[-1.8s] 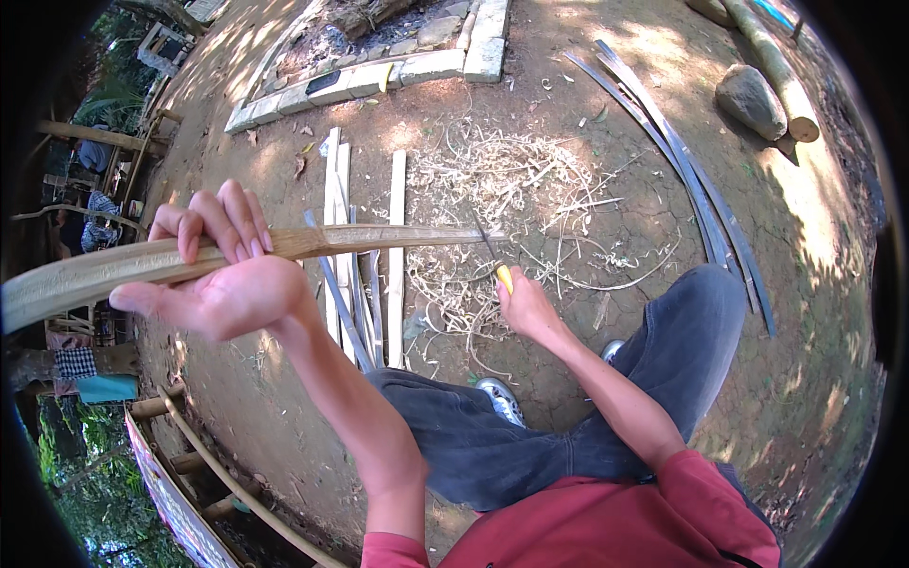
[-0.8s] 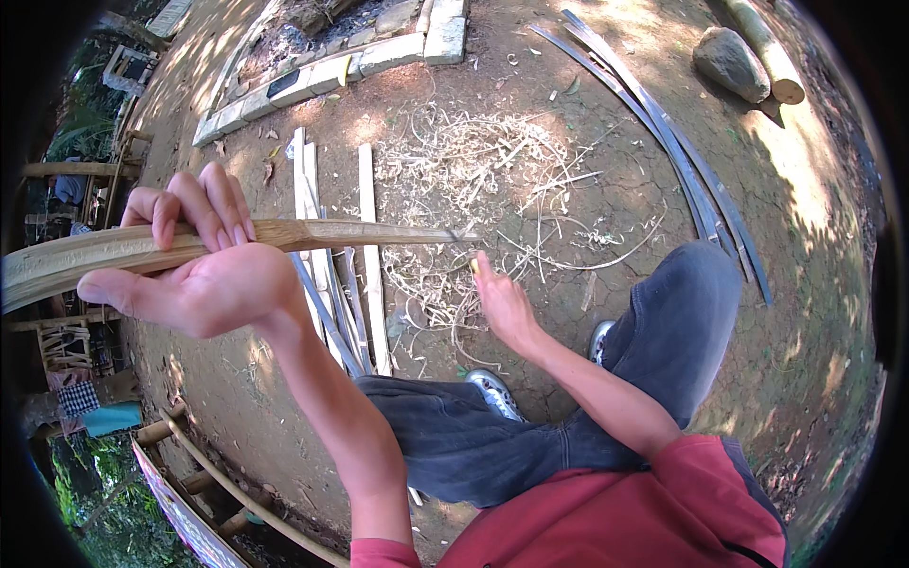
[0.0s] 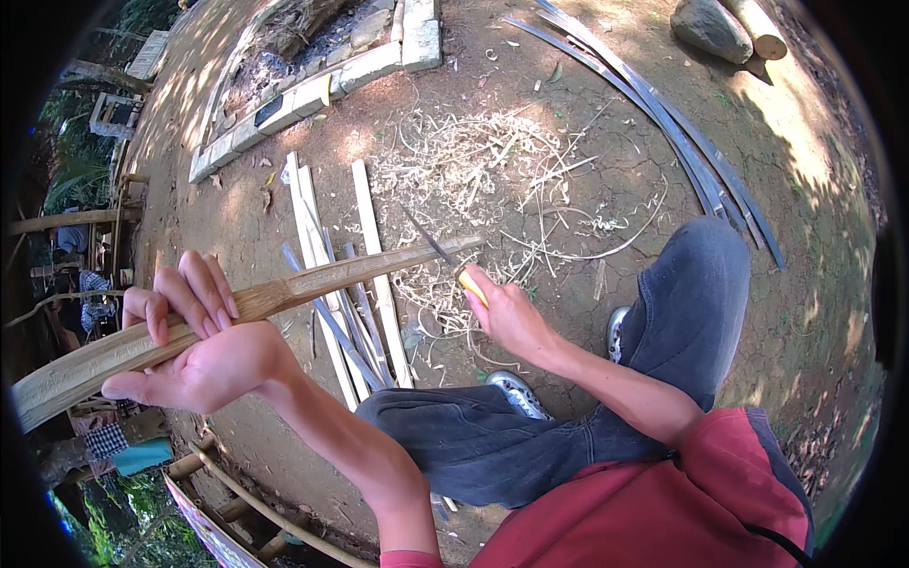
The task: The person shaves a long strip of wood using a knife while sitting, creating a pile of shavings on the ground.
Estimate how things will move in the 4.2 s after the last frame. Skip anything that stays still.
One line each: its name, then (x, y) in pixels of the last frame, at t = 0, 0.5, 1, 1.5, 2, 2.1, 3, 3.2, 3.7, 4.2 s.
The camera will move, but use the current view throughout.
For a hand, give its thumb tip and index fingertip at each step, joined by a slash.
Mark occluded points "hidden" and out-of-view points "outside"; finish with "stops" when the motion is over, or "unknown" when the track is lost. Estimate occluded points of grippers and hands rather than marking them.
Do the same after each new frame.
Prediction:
long bamboo strip: (267, 298) (276, 304) (271, 308) (268, 301) (255, 315) (258, 311) (260, 330) (255, 323) (259, 331) (255, 347)
yellow-handled knife: (452, 264) (475, 260) (444, 265) (461, 259) (445, 267) (439, 274) (426, 279) (459, 265) (435, 270) (429, 286)
left hand: (102, 395)/(166, 312) (105, 406)/(171, 333) (104, 408)/(174, 344) (111, 405)/(180, 339) (125, 398)/(183, 340) (130, 399)/(189, 342) (133, 426)/(191, 359) (129, 413)/(186, 348) (139, 426)/(204, 355) (130, 440)/(195, 362)
right hand: (471, 297)/(470, 266) (486, 285)/(485, 263) (464, 294)/(460, 268) (475, 289)/(472, 261) (465, 294)/(463, 267) (463, 299)/(459, 268) (457, 309)/(452, 276) (474, 289)/(472, 264) (459, 298)/(455, 272) (456, 315)/(450, 279)

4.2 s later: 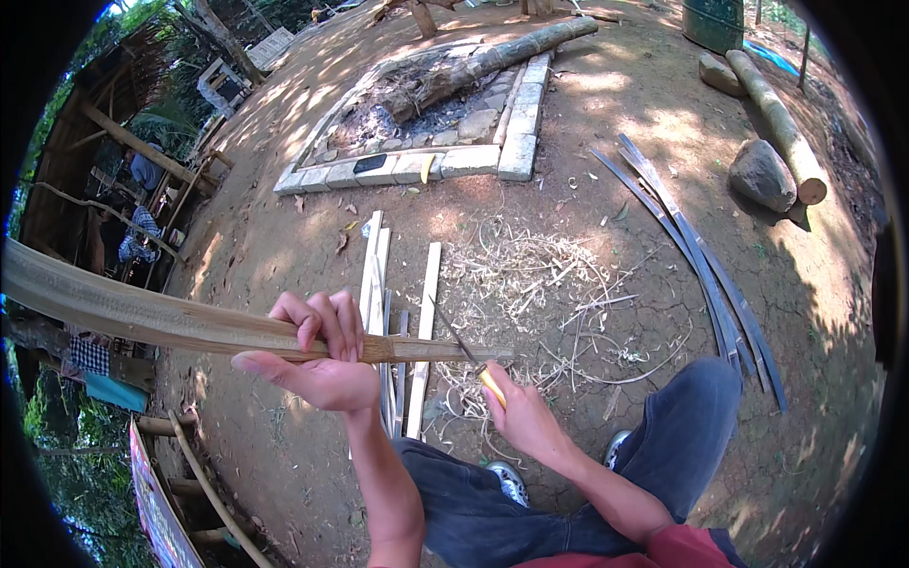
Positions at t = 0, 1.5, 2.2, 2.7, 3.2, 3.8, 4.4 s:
yellow-handled knife: (476, 364) (480, 359) (493, 358) (497, 360) (498, 357) (491, 358) (503, 360)
right hand: (490, 392)/(494, 364) (490, 387)/(493, 366) (501, 382)/(506, 364) (500, 381)/(504, 365) (504, 381)/(509, 364) (497, 381)/(502, 370) (505, 382)/(511, 369)

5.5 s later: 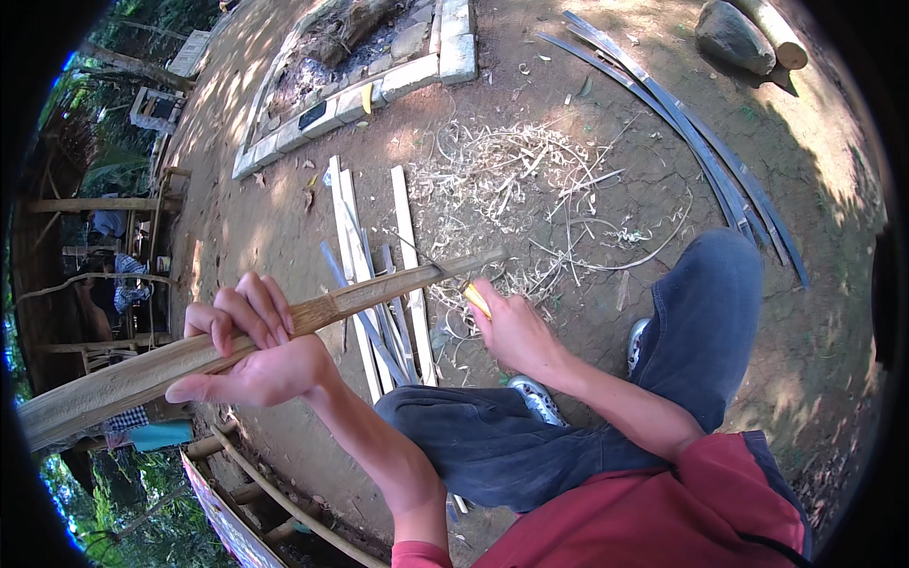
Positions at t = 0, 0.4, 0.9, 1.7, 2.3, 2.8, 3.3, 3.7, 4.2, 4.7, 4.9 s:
long bamboo strip: (315, 314) (316, 312) (310, 315) (313, 320) (315, 322) (312, 323) stops
yellow-handled knife: (456, 281) (462, 283) (468, 285) (480, 277) (465, 285) (488, 275) (482, 276) stops
left hand: (165, 406)/(230, 337) (163, 406)/(230, 337) (164, 407)/(228, 340) (166, 414)/(229, 345) (168, 415)/(233, 349) (162, 413)/(226, 348) (165, 418)/(226, 345) (169, 417)/(229, 348) stops
right hand: (478, 310)/(482, 294) (493, 308)/(491, 278) (489, 314)/(497, 306) (495, 304)/(504, 300) (482, 308)/(492, 300) (503, 299)/(505, 281) (496, 296)/(490, 279) (497, 291)/(491, 278) (494, 293)/(491, 274) (497, 301)/(495, 284) (501, 302)/(497, 284)

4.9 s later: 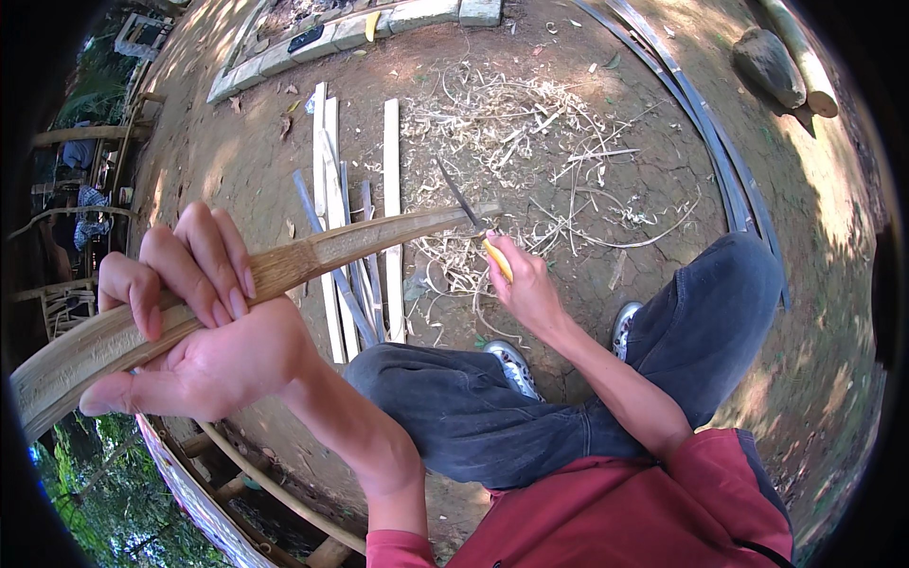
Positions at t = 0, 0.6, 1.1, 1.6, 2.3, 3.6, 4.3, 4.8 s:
long bamboo strip: (284, 267) (278, 265) (281, 268) (283, 265) (296, 272) (301, 263) (309, 273) (323, 267)
yellow-handled knife: (480, 231) (471, 222) (472, 224) (482, 223) (474, 226) (469, 223) (459, 228) (491, 227)
left hand: (91, 422)/(160, 305) (81, 408)/(159, 303) (81, 408)/(161, 302) (80, 410)/(159, 302) (84, 420)/(168, 309) (80, 415)/(169, 300) (86, 429)/(172, 312) (86, 435)/(178, 308)
right hand: (500, 260)/(498, 239) (487, 252)/(480, 228) (488, 255)/(483, 234) (492, 251)/(485, 231) (487, 258)/(484, 233) (485, 258)/(484, 237) (475, 261)/(473, 239) (500, 256)/(507, 232)

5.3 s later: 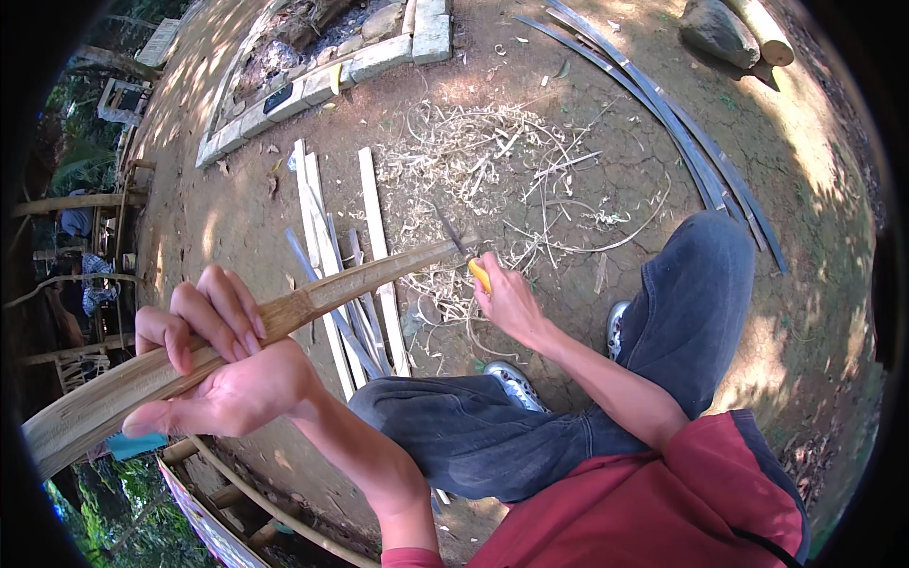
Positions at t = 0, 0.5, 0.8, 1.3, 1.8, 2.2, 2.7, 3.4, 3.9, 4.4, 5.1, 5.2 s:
yellow-handled knife: (466, 256) (474, 253) (451, 257) (447, 251) (446, 248) (482, 255) (462, 254) (479, 255) (473, 253) (469, 247) (465, 251) (482, 255)
right hand: (481, 283)/(483, 267) (489, 278)/(493, 262) (480, 284)/(478, 266) (467, 284)/(467, 258) (467, 277)/(464, 256) (486, 275)/(485, 266) (489, 278)/(485, 265) (489, 277)/(488, 269) (487, 271)/(485, 260) (485, 271)/(477, 259) (480, 274)/(483, 263) (489, 278)/(494, 265)

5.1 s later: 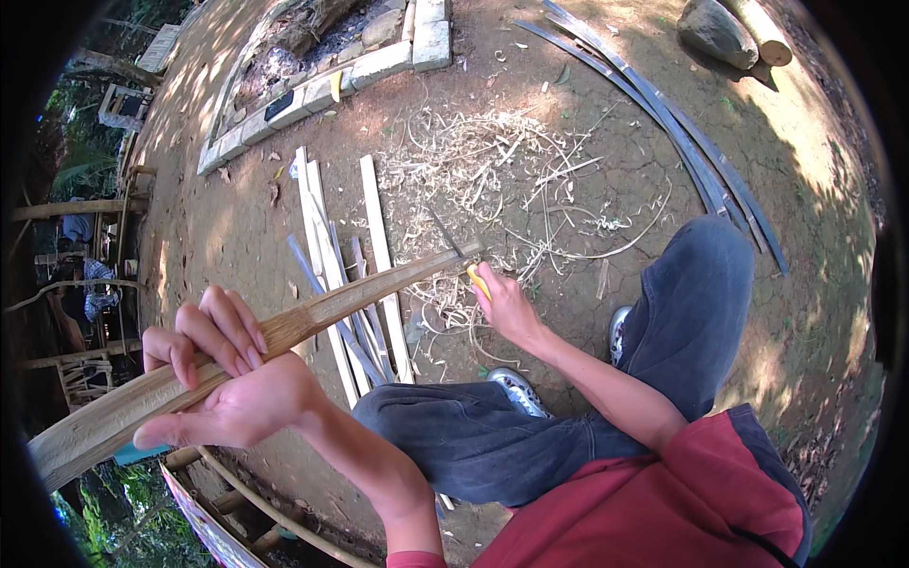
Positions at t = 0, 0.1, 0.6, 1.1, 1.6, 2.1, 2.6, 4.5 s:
yellow-handled knife: (464, 261) (481, 265) (438, 279) (436, 276) (433, 283) (420, 304) (406, 302) (435, 294)
left hand: (135, 452)/(194, 364) (131, 443)/(189, 360) (127, 443)/(188, 365) (122, 439)/(185, 365) (127, 453)/(190, 362) (124, 453)/(185, 360) (118, 438)/(174, 351) (136, 467)/(200, 363)
right hand: (480, 283)/(483, 272) (489, 287)/(493, 274) (460, 314)/(453, 280) (461, 310)/(452, 282) (460, 320)/(448, 291) (451, 340)/(438, 301) (448, 344)/(431, 308) (465, 329)/(458, 294)

